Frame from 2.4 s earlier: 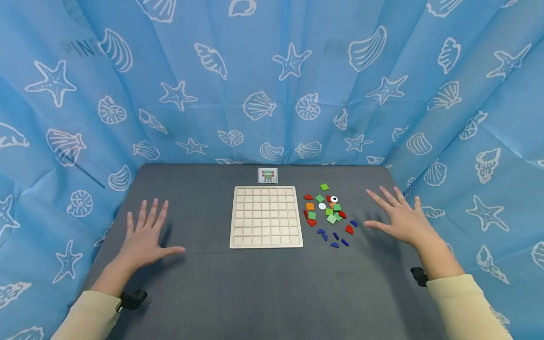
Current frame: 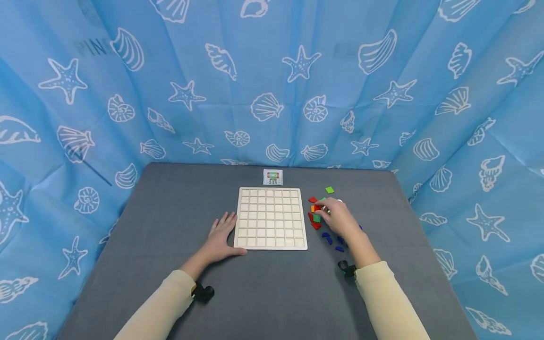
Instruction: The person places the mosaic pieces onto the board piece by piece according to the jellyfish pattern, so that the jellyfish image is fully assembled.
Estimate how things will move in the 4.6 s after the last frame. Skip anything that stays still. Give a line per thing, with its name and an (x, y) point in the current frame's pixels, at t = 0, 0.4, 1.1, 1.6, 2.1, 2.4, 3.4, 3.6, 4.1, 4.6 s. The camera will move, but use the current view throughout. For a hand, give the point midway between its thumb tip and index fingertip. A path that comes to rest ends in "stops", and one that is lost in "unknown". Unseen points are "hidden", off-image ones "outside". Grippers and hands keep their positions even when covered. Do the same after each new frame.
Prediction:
red quarter-circle piece: (318, 208) (302, 201) (288, 197) stops
light green square piece: (330, 190) (330, 190) (330, 190) (330, 190) hidden hidden (325, 191) (325, 192) (313, 187) (288, 190)
right hand: (321, 209) (304, 203) (289, 200) (290, 199) (313, 189) (324, 188) (331, 191) (330, 191) (318, 187) (293, 190)

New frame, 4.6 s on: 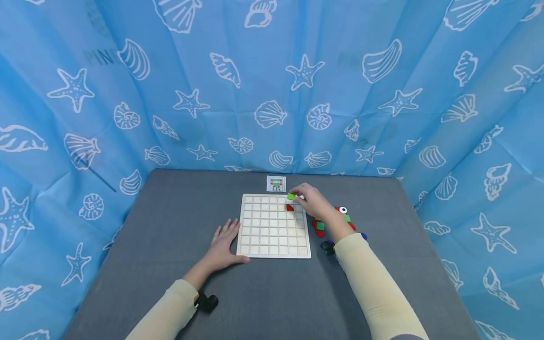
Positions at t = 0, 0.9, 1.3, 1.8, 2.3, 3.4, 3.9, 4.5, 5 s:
light green square piece: (292, 196) (281, 208) stops
green square piece: (328, 208) (328, 208) (328, 208) (328, 208) hidden (316, 202) (303, 197) (288, 195) (275, 202)
right hand: (297, 197) (286, 208) (285, 208) (293, 198) (324, 201) (320, 203) (307, 198) (292, 197) (278, 204)

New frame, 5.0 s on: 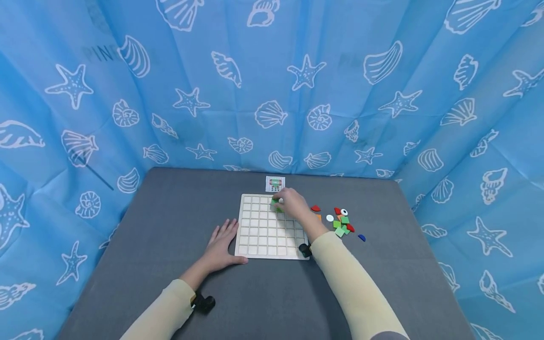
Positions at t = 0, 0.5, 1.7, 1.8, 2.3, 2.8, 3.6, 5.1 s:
light green square piece: (337, 224) (337, 224) hidden hidden (337, 223) (336, 223) (322, 209) (273, 202)
right hand: (278, 203) (274, 208) (319, 203) (323, 206) (337, 223) (341, 225) (328, 211) (278, 204)

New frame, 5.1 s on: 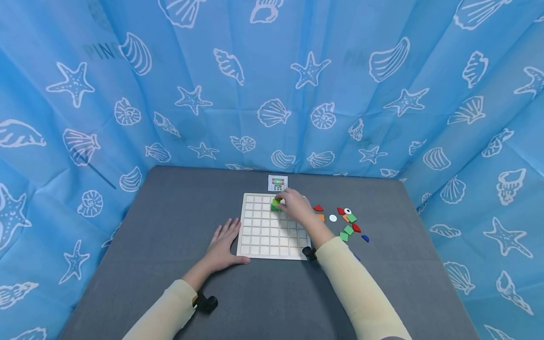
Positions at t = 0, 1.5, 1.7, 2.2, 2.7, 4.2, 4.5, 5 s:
red quarter-circle piece: (316, 225) (316, 225) (316, 225) (316, 225) (318, 227) (306, 213) (299, 205) (280, 200)
right hand: (280, 204) (294, 202) (303, 202) (321, 214) (324, 226) (310, 214) (302, 207) (284, 201)

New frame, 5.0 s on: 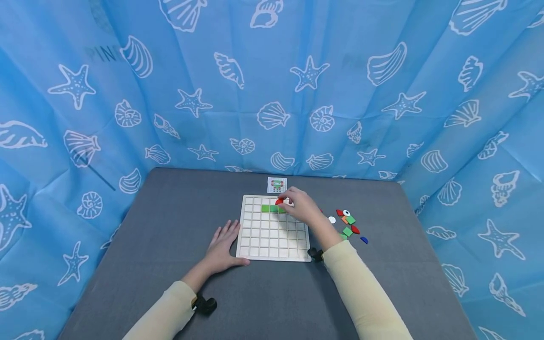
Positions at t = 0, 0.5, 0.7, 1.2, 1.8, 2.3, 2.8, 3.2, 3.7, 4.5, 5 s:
red quarter-circle piece: (280, 201) (261, 204) (259, 206) stops
orange square piece: (319, 218) (319, 218) (319, 218) (319, 218) (319, 218) (319, 219) (319, 219) (320, 218) (296, 218) stops
right hand: (283, 202) (265, 205) (262, 207) (259, 209) (283, 207) (315, 212) (323, 218) (323, 219) (301, 218) (299, 215) (318, 216)

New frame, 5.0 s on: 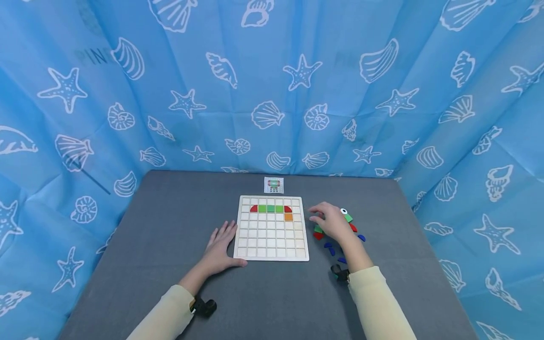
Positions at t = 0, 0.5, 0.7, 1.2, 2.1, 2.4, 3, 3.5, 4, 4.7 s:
red quarter-circle piece: (318, 236) (318, 236) (317, 236) (317, 239) (317, 235) (316, 232) (291, 223) stops
right hand: (314, 216) (322, 238) (321, 237) (320, 238) (319, 239) (318, 234) (294, 225) (291, 226) (293, 224) (322, 228)

